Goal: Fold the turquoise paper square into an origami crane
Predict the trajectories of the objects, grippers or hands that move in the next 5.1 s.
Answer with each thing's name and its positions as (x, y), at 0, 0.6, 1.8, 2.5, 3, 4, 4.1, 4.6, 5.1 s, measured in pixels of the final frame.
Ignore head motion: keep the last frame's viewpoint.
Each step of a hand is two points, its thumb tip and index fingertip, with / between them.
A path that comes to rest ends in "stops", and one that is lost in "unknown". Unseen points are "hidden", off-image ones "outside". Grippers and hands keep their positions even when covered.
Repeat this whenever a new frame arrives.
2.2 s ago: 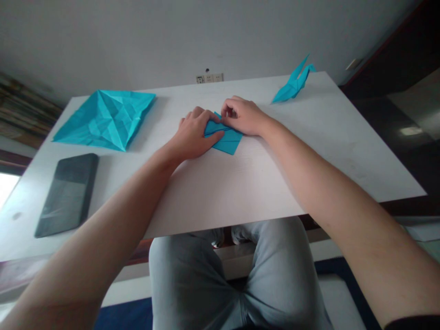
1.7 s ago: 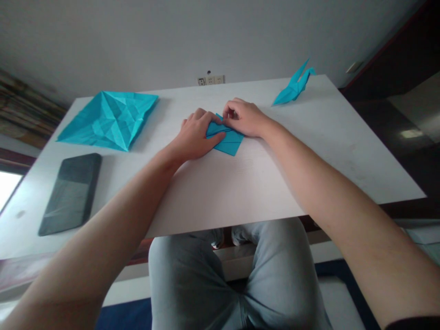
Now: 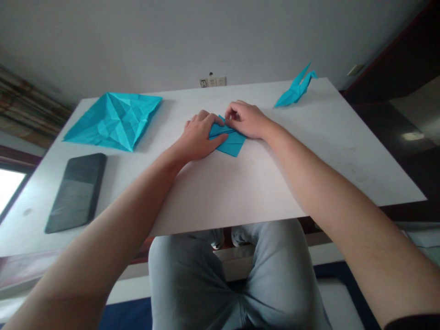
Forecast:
small folded turquoise paper square: (228, 137) (228, 137) (229, 139) (227, 138) (228, 137) (226, 137) (224, 136) (222, 135) (221, 130)
right hand: (228, 123)/(225, 122) (227, 124)/(226, 122) (223, 126)/(225, 119) (228, 127)/(220, 116) (225, 112)/(223, 108) (232, 129)/(222, 122) (232, 130)/(223, 122) (229, 120)/(223, 117) (227, 123)/(223, 117)

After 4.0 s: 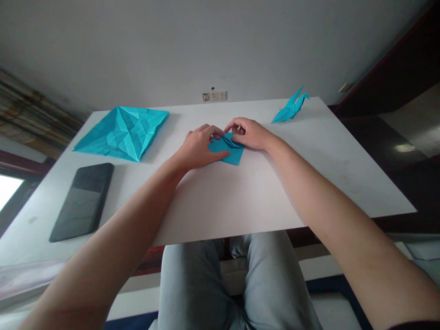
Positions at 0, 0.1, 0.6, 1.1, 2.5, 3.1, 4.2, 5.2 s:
small folded turquoise paper square: (228, 148) (226, 148) (224, 147) (223, 142) (220, 138) (221, 138) (230, 145) (231, 147)
left hand: (226, 154)/(224, 137) (221, 149)/(222, 137) (224, 144)/(226, 140) (226, 155)/(226, 135) (209, 140)/(207, 126) (208, 133)/(209, 125) (214, 134)/(215, 129) (217, 149)/(221, 131)
right hand: (233, 141)/(224, 134) (233, 141)/(224, 134) (230, 133)/(225, 130) (229, 136)/(225, 130) (230, 136)/(232, 133) (230, 135)/(223, 125) (236, 138)/(224, 126) (223, 149)/(221, 126)

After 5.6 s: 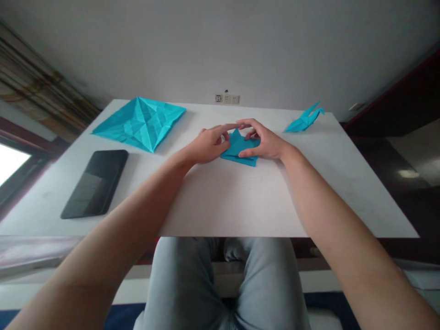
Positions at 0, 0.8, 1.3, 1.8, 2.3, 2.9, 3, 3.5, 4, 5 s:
small folded turquoise paper square: (239, 148) (242, 148) (242, 138) (241, 143) (241, 150) (243, 157) (244, 157) (239, 159) (241, 161) (241, 166)
left hand: (228, 143)/(238, 128) (225, 138)/(234, 136) (228, 134)/(235, 124) (232, 137)/(233, 133) (234, 140)/(234, 147) (228, 157)/(231, 150) (225, 156)/(228, 146) (227, 155)/(227, 152) (238, 163)/(231, 143) (244, 176)/(234, 149)
right hand: (237, 159)/(233, 125) (247, 154)/(245, 146) (247, 133)/(255, 132) (240, 144)/(245, 136) (253, 148)/(255, 152) (256, 154)/(250, 146) (257, 156)/(250, 143) (244, 168)/(243, 142) (235, 169)/(246, 143) (245, 162)/(236, 147)

